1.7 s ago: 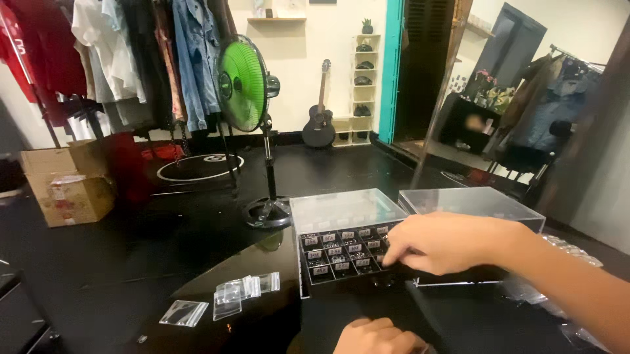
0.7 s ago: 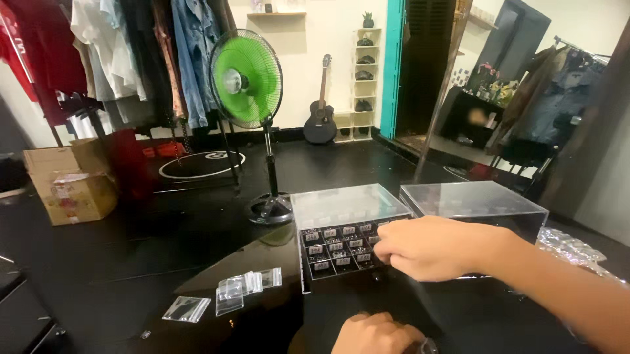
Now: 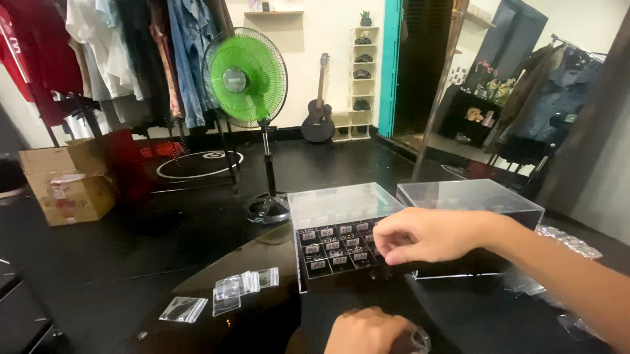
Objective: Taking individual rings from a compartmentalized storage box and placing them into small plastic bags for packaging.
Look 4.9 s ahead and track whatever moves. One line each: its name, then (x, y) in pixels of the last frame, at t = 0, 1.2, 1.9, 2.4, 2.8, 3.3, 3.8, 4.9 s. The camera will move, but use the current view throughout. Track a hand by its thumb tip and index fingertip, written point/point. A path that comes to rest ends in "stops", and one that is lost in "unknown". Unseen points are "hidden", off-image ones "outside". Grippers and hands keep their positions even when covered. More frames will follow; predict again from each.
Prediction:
small clear zip bag: (417, 341) (394, 319) (394, 320) (394, 319) (397, 317) (424, 337) hidden (426, 351)
left hand: (419, 345)/(412, 334) (414, 330)/(390, 314) (411, 332)/(389, 317) (410, 332)/(388, 316) (416, 331)/(392, 315) (416, 325)/(417, 340) (426, 337)/outside (420, 341)/(417, 347)
right hand: (387, 260)/(395, 259) (463, 285)/(463, 291) (450, 307)/(454, 311) (405, 251)/(412, 260) (417, 258)/(423, 271) (432, 331)/(432, 340) (424, 342)/(430, 346) (435, 341)/(440, 348)

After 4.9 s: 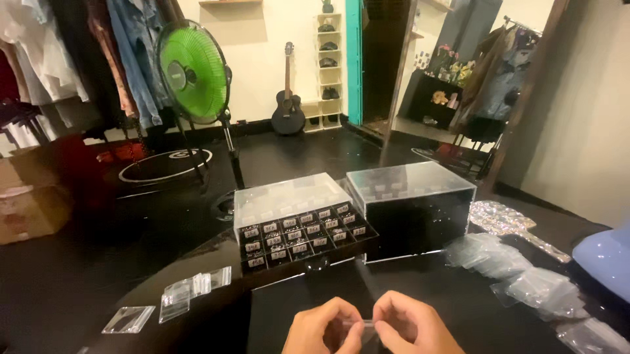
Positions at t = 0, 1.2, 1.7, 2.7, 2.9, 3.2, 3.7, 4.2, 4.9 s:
small clear zip bag: (368, 334) (364, 342) outside outside outside outside outside outside (440, 253)
left hand: (361, 326)/(358, 332) (357, 328)/(357, 332) (359, 337)/(357, 342) (361, 330)/(348, 349) (360, 332)/(348, 349) (360, 330)/(351, 352) (347, 325)/outside (353, 334)/(352, 336) (347, 329)/(352, 320)
right hand: (378, 324)/(382, 330) (377, 323)/(374, 323) (371, 331)/(370, 341) (370, 331)/(368, 336) (369, 332)/(369, 345) (368, 334)/(368, 344) (378, 334)/(381, 350) (367, 336)/(362, 341) (452, 238)/(456, 245)

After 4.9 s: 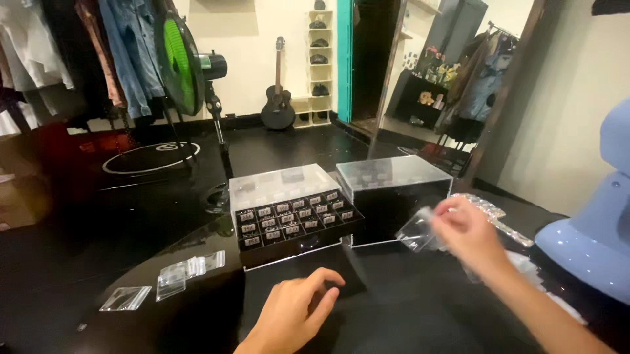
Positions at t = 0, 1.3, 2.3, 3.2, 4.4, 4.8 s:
small clear zip bag: hidden outside (203, 323) (353, 290) (344, 295) (338, 297)
left hand: (334, 295)/(339, 287) outside/(150, 351) (189, 303)/(184, 307) (353, 303)/(362, 295) (355, 309)/(349, 293) (354, 308)/(349, 292)
right hand: (429, 217)/(432, 223) (410, 251)/(407, 257) (378, 272)/(374, 281) (356, 302)/(350, 317) (330, 205)/(328, 211) (317, 197)/(303, 211)

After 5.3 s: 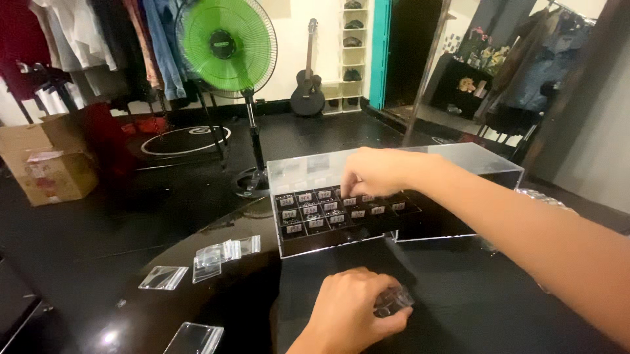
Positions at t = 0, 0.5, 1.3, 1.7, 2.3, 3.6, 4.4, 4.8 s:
small clear zip bag: (393, 301) (391, 301) (388, 299) (385, 298) (384, 298) (376, 276) (397, 297) (401, 322)
left hand: (406, 310)/(396, 296) (404, 310)/(394, 298) (401, 308)/(391, 297) (396, 308)/(386, 302) (396, 308)/(386, 300) (393, 284)/(377, 270) (416, 301)/(388, 287) (395, 292)/(394, 297)
right hand: (352, 192)/(344, 200) (352, 195)/(348, 194) (348, 190)/(349, 197) (343, 194)/(341, 196) (349, 188)/(342, 194) (376, 231)/(380, 238) (401, 282)/(401, 285) (403, 294)/(404, 300)

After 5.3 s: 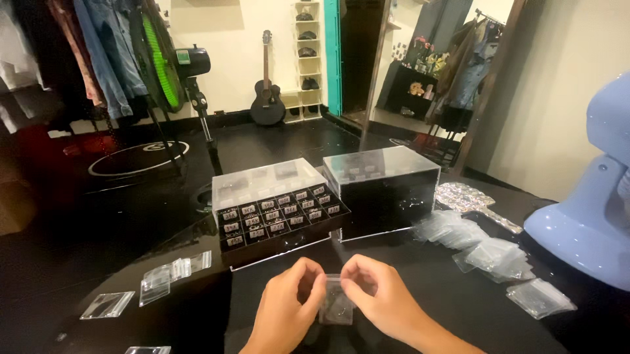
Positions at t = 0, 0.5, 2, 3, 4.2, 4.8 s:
small clear zip bag: (337, 302) (333, 307) (340, 313) (337, 320) (392, 249) hidden
left hand: (323, 280)/(321, 286) (328, 285)/(325, 290) (334, 289)/(337, 297) (330, 294)/(325, 307) (326, 286)/(331, 291) (328, 300)/(326, 302)
right hand: (341, 282)/(345, 291) (342, 285)/(340, 291) (344, 286)/(351, 296) (339, 296)/(343, 309) (401, 232)/(396, 228) (448, 217)/(442, 207)

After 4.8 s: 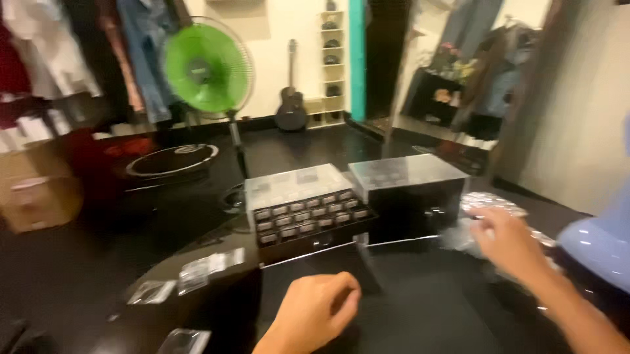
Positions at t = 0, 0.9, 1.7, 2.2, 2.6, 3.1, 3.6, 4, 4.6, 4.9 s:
small clear zip bag: (185, 342) (296, 301) (359, 299) (363, 297) (371, 302) (371, 308) (359, 294) (359, 297) (350, 290) (347, 290)
left hand: (354, 299)/(352, 300) (301, 314)/(295, 283) (360, 304)/(351, 299) (358, 292)/(367, 279) (363, 293)/(364, 292) (358, 303)/(362, 301) (380, 322)/(366, 281) (369, 310)/(370, 289) (355, 299)/(357, 280) (354, 300)/(356, 277)
right hand: (475, 226)/(469, 216) (347, 311)/(342, 314) (359, 296)/(365, 313) (364, 285)/(375, 301) (365, 291)/(369, 306) (364, 304)/(370, 309) (367, 302)/(373, 303) (367, 297)/(376, 300) (346, 218)/(348, 223) (333, 227)/(333, 226)

